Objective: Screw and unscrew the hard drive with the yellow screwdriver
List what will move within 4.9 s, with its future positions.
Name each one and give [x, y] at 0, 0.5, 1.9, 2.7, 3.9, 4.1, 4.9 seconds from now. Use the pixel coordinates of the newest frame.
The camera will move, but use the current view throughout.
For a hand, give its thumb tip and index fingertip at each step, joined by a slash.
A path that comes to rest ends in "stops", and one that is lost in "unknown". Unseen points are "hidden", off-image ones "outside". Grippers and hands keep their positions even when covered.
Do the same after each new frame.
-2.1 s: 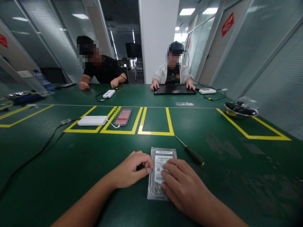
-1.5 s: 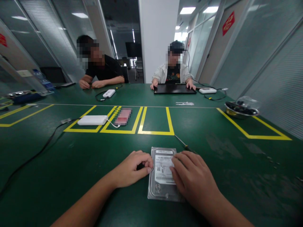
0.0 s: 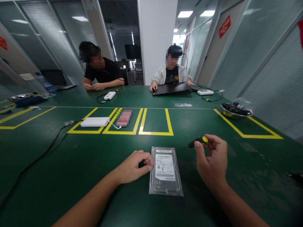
yellow and black screwdriver: [194, 144] [197, 146] [159, 150] [160, 150] [149, 155] stops
right hand: [196, 143]/[205, 135] [202, 142]/[208, 134] [162, 152]/[162, 141] [163, 152]/[164, 141] [151, 150]/[150, 146] [150, 151]/[145, 145] [151, 150]/[148, 148]

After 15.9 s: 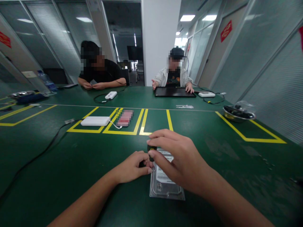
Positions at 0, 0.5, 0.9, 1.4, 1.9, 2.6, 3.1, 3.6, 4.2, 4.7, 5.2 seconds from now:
yellow and black screwdriver: [152, 153] [152, 153] [154, 151] [155, 151] [156, 151] [203, 141] [196, 147] [201, 145] [205, 148] stops
right hand: [153, 153]/[147, 148] [154, 153]/[147, 147] [152, 152]/[151, 149] [150, 153]/[153, 150] [151, 155]/[151, 146] [190, 144]/[194, 144] [194, 155]/[193, 154] [196, 155]/[195, 152] [195, 153]/[195, 150] [193, 152]/[195, 148] [195, 154]/[197, 147]

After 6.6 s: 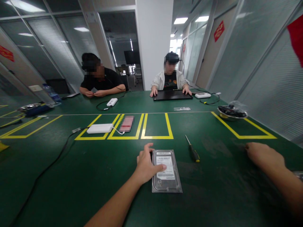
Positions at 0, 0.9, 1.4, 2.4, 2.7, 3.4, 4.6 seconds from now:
tiny metal screw: hidden hidden hidden [176, 164] [175, 169] stops
left hand: [163, 167]/[153, 145] [164, 167]/[152, 145] [164, 166]/[153, 145] [169, 169]/[172, 169] [172, 173]/[175, 172] [174, 173]/[176, 173] [172, 170]/[175, 170]
right hand: [249, 147]/[248, 151] [253, 149]/[247, 146] [200, 145]/[197, 142] [177, 162]/[183, 160] [174, 171]/[178, 164] [175, 172]/[179, 167] [176, 168]/[183, 166]

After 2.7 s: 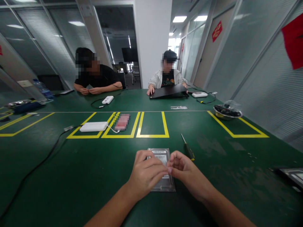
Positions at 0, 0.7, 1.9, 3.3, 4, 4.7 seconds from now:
left hand: [165, 172]/[168, 171] [167, 172]/[170, 172] [165, 169]/[168, 169] [165, 170]/[167, 170] [170, 168]/[170, 169] [172, 162]/[170, 167]
right hand: [167, 170]/[172, 163] [168, 171]/[173, 166] [169, 166]/[177, 165] [171, 165]/[177, 164] [173, 156]/[176, 160] [176, 154]/[178, 158]

